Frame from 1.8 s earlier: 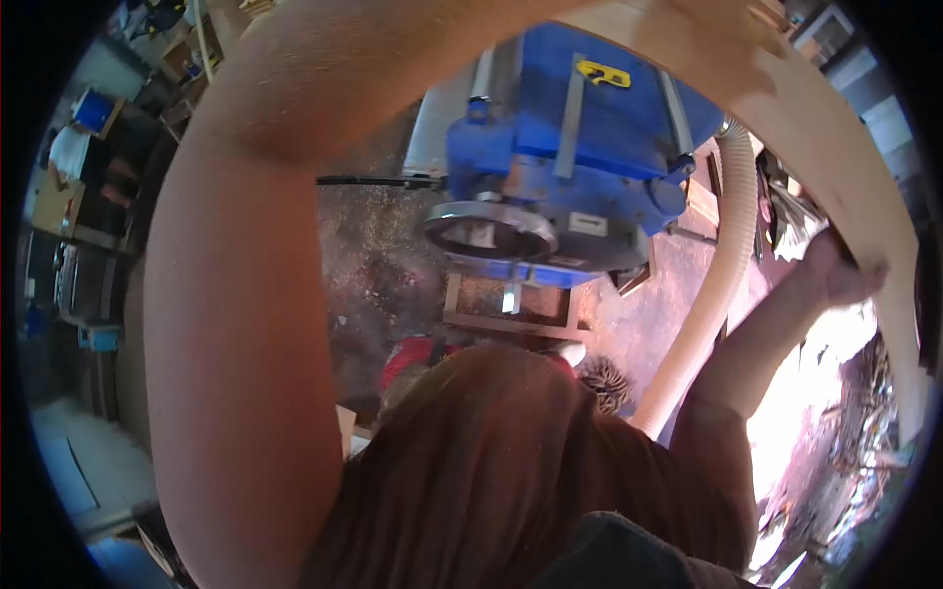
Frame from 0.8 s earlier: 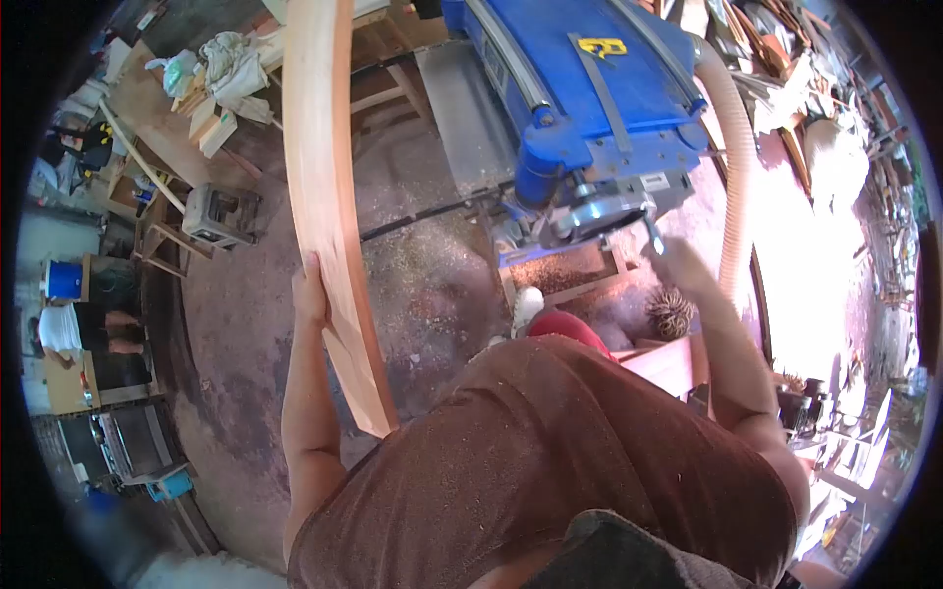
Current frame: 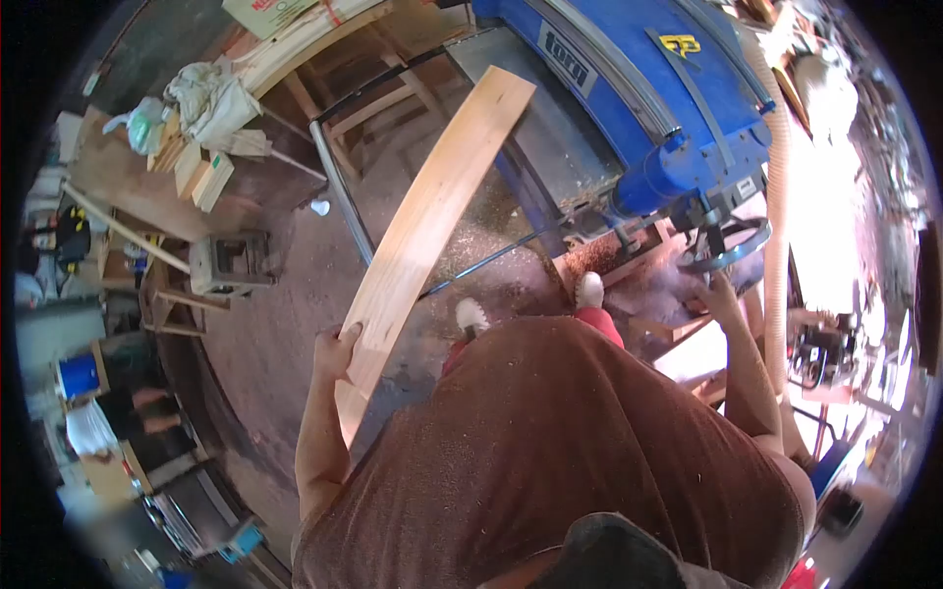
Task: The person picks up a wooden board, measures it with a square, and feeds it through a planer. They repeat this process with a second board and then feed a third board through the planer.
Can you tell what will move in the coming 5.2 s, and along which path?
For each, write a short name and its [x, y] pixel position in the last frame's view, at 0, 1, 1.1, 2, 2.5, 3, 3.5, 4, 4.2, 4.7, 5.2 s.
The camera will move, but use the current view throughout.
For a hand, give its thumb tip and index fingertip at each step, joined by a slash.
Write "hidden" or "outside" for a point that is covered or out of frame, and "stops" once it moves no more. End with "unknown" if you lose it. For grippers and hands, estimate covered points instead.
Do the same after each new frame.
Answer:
long wooden board: [417, 236] [363, 177] [365, 170] [359, 153] [371, 152] [391, 146] [405, 141] [421, 131] [427, 126] [441, 120] [453, 115]
left hand: [357, 323]/[354, 330] [340, 203]/[320, 193] [323, 244]/[308, 205] [325, 241]/[315, 190] [346, 230]/[332, 182] [365, 221]/[350, 174] [384, 210]/[368, 163] [402, 197]/[390, 150] [411, 192]/[397, 145] [431, 180]/[416, 133] [450, 170]/[435, 124]
right hand: [692, 282]/[695, 272] [421, 165]/[460, 125] [423, 164]/[461, 124] [468, 119]/[488, 88] [627, 96]/[651, 54] [623, 90]/[647, 56] stops

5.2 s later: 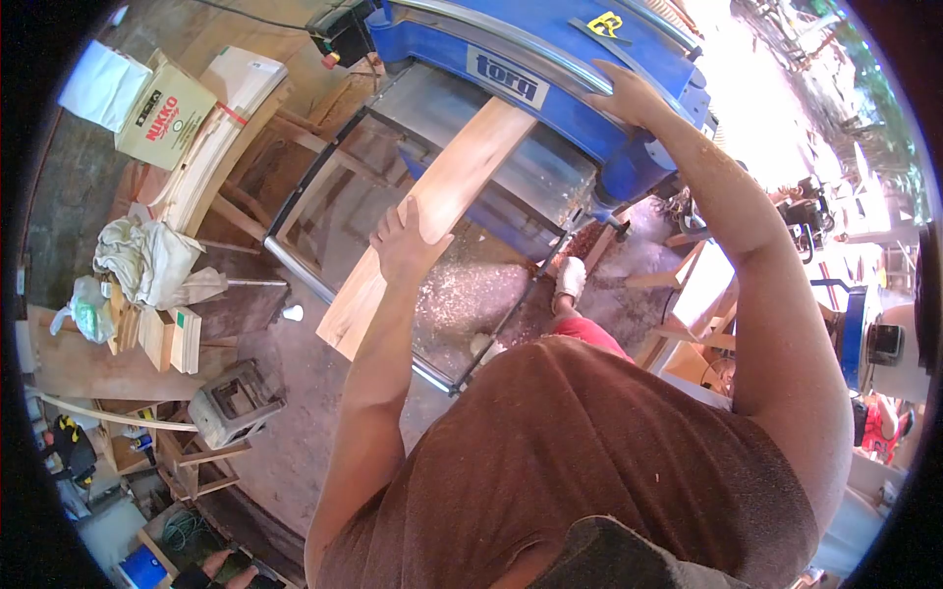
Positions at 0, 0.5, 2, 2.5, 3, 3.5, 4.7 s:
long wooden board: [449, 184] [452, 177] [572, 155] [572, 155] [572, 155] [572, 155] [614, 22]
left hand: [447, 236]/[410, 194] [461, 216]/[424, 175] [533, 345]/[501, 324] [595, 178]/[573, 144] [667, 119]/[653, 115] [679, 119]/[665, 108] [662, 19]/[645, 7]
right hand: [590, 93]/[596, 55] [589, 93]/[597, 58] [680, 319]/[667, 296] [724, 293]/[724, 277] [709, 229]/[711, 229] [723, 203]/[718, 198] [641, 1]/[634, 13]

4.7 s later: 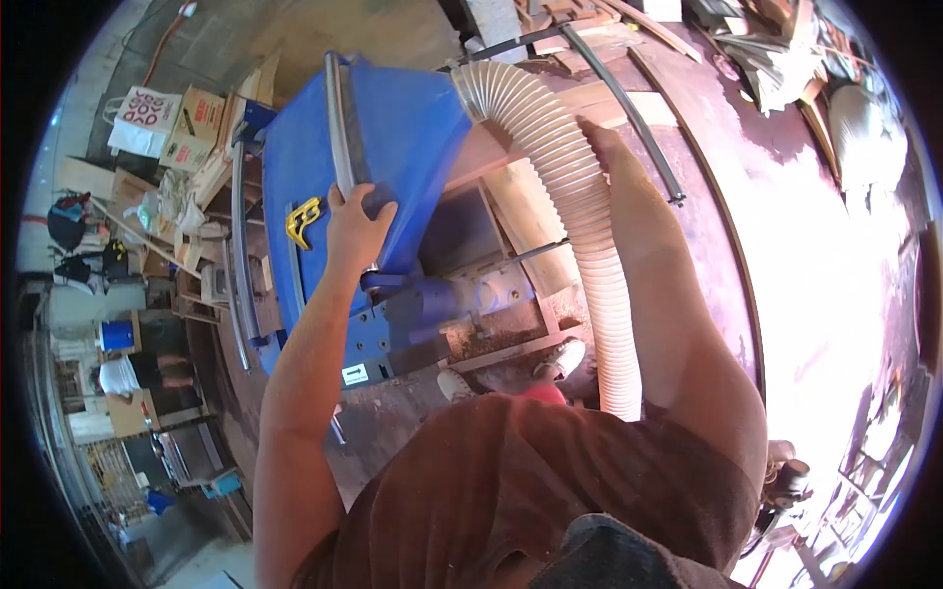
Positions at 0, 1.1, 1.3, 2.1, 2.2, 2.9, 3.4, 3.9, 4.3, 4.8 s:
long wooden board: [479, 152] [490, 147] [494, 144] [572, 113] [572, 113] [578, 111] [587, 109] stops
right hand: [576, 110]/[572, 127] [570, 120]/[568, 132] [571, 117]/[569, 129] [609, 109]/[600, 122] [612, 105]/[602, 118] [576, 112]/[577, 131] [591, 106]/[582, 121] [586, 107]/[584, 110] [574, 113]/[573, 132] [605, 104]/[601, 99]

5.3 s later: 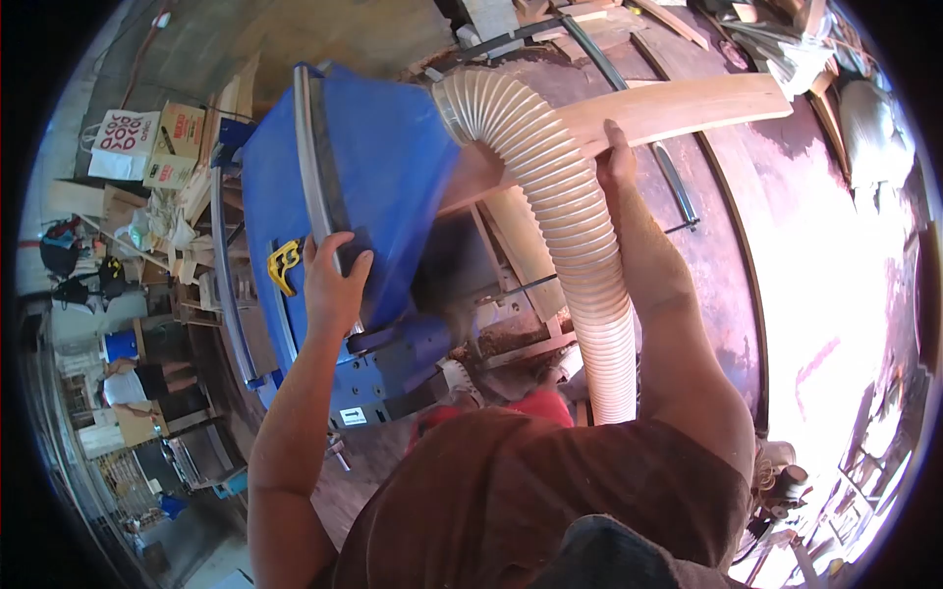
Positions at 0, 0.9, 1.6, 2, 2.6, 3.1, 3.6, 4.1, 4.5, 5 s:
long wooden board: [611, 121] [758, 174] [256, 551] [220, 459] [237, 399] [235, 381] [251, 349] [255, 359] [239, 352] [237, 338]
metal planer handwheel with crank: hidden [312, 448] [312, 448] [312, 448] [327, 431] [266, 480] [272, 462] [265, 454] stops
left hand: [365, 252]/[346, 233] [369, 254]/[348, 231] [228, 578]/[193, 536] [209, 467]/[211, 445] [259, 448]/[272, 444] [254, 443]/[267, 439] [248, 425]/[259, 428] [227, 383]/[230, 384] [223, 354]/[226, 351] [225, 335]/[219, 323]
right hand: [613, 119]/[604, 112] [796, 223]/[796, 205] outside [271, 508]/[287, 500] [340, 450]/[342, 443] [279, 482]/[296, 492] [285, 468]/[304, 456] [252, 434]/[249, 423] [243, 362]/[245, 344] [254, 344]/[255, 325]

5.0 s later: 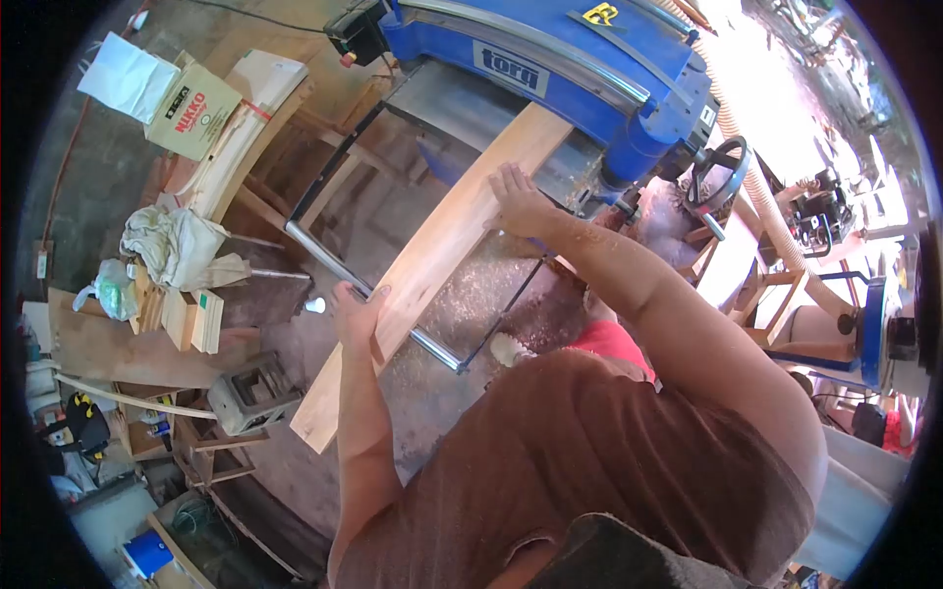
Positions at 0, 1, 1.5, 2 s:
long wooden board: [432, 253] [442, 227] [448, 221] [439, 227]
left hand: [384, 287]/[353, 285] [407, 243]/[383, 242] [421, 224]/[396, 230] [434, 221]/[414, 207]
right hand: [488, 219]/[496, 171] [587, 80]/[601, 42] [594, 87]/[611, 62] [599, 89]/[609, 63]

